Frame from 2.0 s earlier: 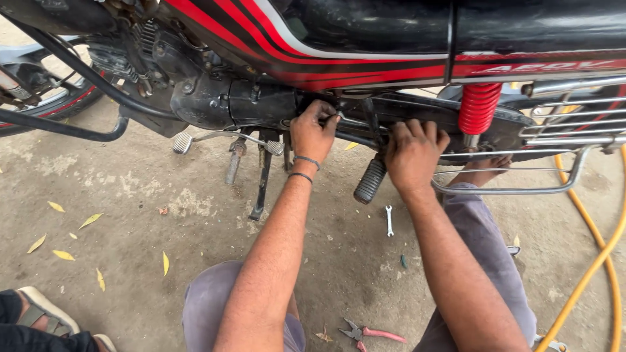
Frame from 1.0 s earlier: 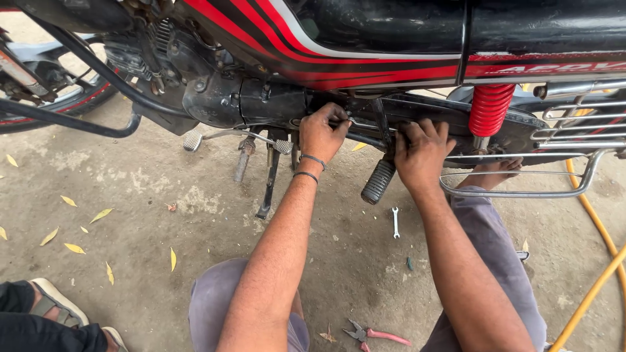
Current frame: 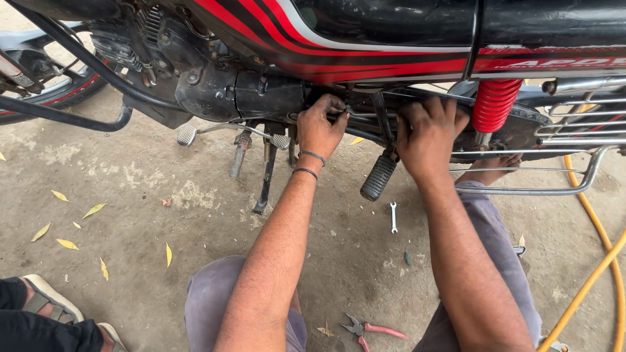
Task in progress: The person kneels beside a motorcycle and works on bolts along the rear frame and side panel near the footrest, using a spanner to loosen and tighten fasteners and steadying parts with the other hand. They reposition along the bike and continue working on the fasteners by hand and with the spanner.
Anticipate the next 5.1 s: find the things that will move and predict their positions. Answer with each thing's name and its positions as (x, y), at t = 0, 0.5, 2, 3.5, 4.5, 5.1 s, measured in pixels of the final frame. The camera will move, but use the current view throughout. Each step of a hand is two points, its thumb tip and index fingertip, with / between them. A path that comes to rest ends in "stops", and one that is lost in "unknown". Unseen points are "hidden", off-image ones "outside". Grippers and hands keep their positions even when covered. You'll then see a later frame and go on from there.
long silver ring spanner: (377, 116) (381, 121) (376, 113) (344, 158) (304, 116) (303, 100)
left hand: (346, 113)/(340, 108) (345, 112)/(339, 107) (345, 112)/(340, 109) (335, 180)/(335, 172) (292, 120)/(285, 117) (272, 85)/(262, 81)
right hand: (401, 120)/(405, 115) (397, 131)/(405, 125) (401, 119)/(404, 113) (359, 122)/(352, 131) (334, 131)/(343, 116) (314, 135)/(341, 110)

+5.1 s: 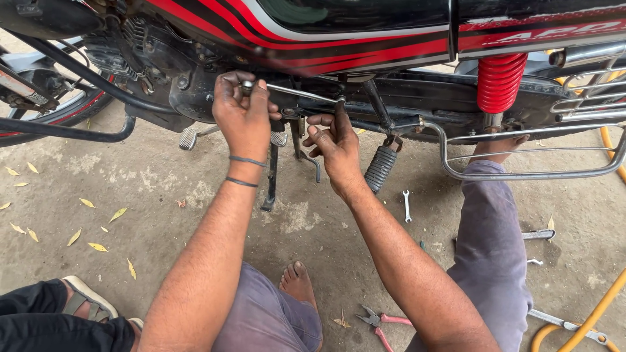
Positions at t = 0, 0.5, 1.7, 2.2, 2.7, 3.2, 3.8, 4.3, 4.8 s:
long silver ring spanner: (295, 93) (388, 100) (281, 103) (295, 92) (375, 105) (347, 88) (299, 89) (336, 86) (288, 99)
left hand: (261, 81)/(250, 78) (406, 111)/(407, 88) (245, 93)/(241, 94) (278, 80)/(269, 80) (402, 112)/(400, 94) (355, 89)/(349, 85) (278, 73)/(278, 84) (348, 87)/(339, 82) (234, 80)/(257, 87)
right hand: (311, 129)/(339, 99) (305, 142)/(318, 117) (301, 146)/(338, 104) (297, 151)/(335, 107) (303, 144)/(308, 130) (318, 139)/(336, 109) (308, 146)/(336, 105) (311, 146)/(329, 113) (311, 148)/(340, 104)

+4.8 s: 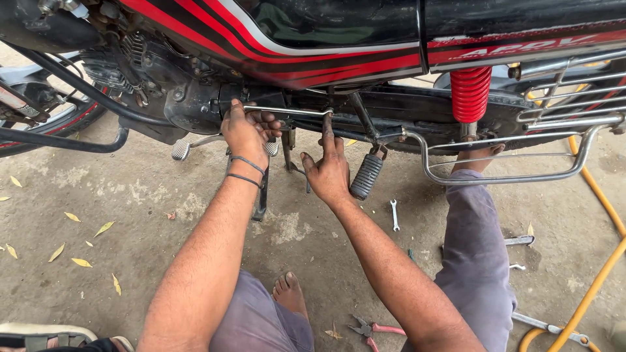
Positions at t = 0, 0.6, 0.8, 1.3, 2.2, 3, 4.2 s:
long silver ring spanner: (282, 110) (363, 125) (360, 126) (279, 110) (283, 115) (274, 120) (338, 112)
left hand: (231, 92)/(253, 99) (406, 135)/(398, 125) (401, 139)/(403, 129) (242, 91)/(258, 97) (243, 101)/(255, 112) (230, 113)/(250, 125) (318, 119)/(324, 104)
right hand: (303, 158)/(331, 116) (299, 155)/(330, 119) (303, 154)/(332, 119) (303, 159)/(331, 117) (299, 157)/(331, 115) (290, 165)/(326, 118) (304, 153)/(317, 119)

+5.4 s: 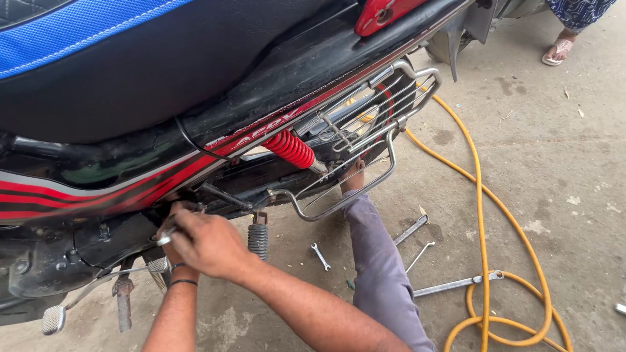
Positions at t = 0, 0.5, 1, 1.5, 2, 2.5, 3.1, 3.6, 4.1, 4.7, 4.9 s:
long silver ring spanner: (171, 233) (188, 217) (221, 203) (244, 184) (236, 191) (230, 185) (238, 198) (240, 193) (236, 195) (231, 198) (230, 198)
right hand: (176, 222)/(188, 216) (188, 213)/(198, 209) (223, 192)/(229, 205) (261, 166)/(254, 180) (245, 171)/(237, 185) (253, 165)/(256, 167) (256, 194)/(262, 185) (256, 189)/(262, 184) (242, 183)/(240, 175) (243, 190)/(243, 182) (238, 188)/(237, 178)

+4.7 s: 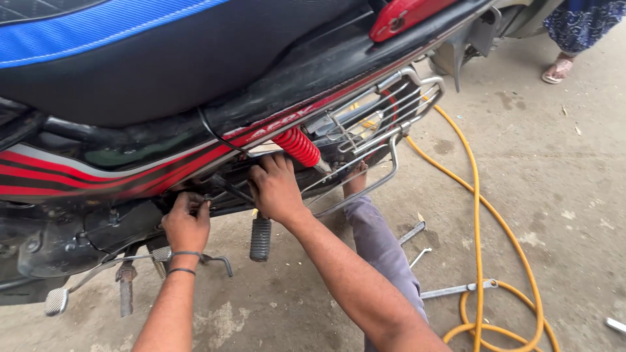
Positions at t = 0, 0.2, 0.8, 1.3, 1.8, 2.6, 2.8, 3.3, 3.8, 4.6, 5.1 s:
right hand: (251, 185)/(251, 177) (246, 183)/(245, 173) (244, 185)/(245, 175) (237, 183)/(239, 174) (246, 187)/(242, 176) (253, 196)/(259, 191) (245, 188)/(244, 179) (253, 194)/(257, 189) (247, 188)/(247, 179) (247, 190)/(246, 181) (258, 188)/(260, 180)

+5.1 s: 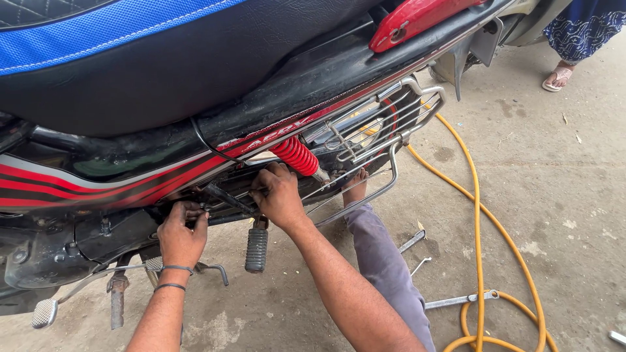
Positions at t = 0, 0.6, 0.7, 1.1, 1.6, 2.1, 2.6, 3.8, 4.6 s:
long silver ring spanner: (239, 197) (224, 198) (231, 199) (234, 204) (235, 202) (223, 201) (237, 200) (278, 242) (177, 229)
left hand: (204, 213)/(196, 209) (199, 210)/(193, 210) (200, 210)/(193, 209) (202, 211)/(195, 210) (201, 209)/(194, 209) (201, 210)/(194, 210) (200, 210)/(196, 208) (219, 207)/(205, 213) (155, 248)/(153, 247)
right hand: (255, 196)/(257, 189) (239, 193)/(241, 186) (242, 198)/(248, 191) (246, 201)/(252, 195) (247, 203)/(252, 195) (237, 195)/(239, 187) (256, 199)/(259, 192) (256, 243)/(269, 245) (208, 222)/(213, 206)

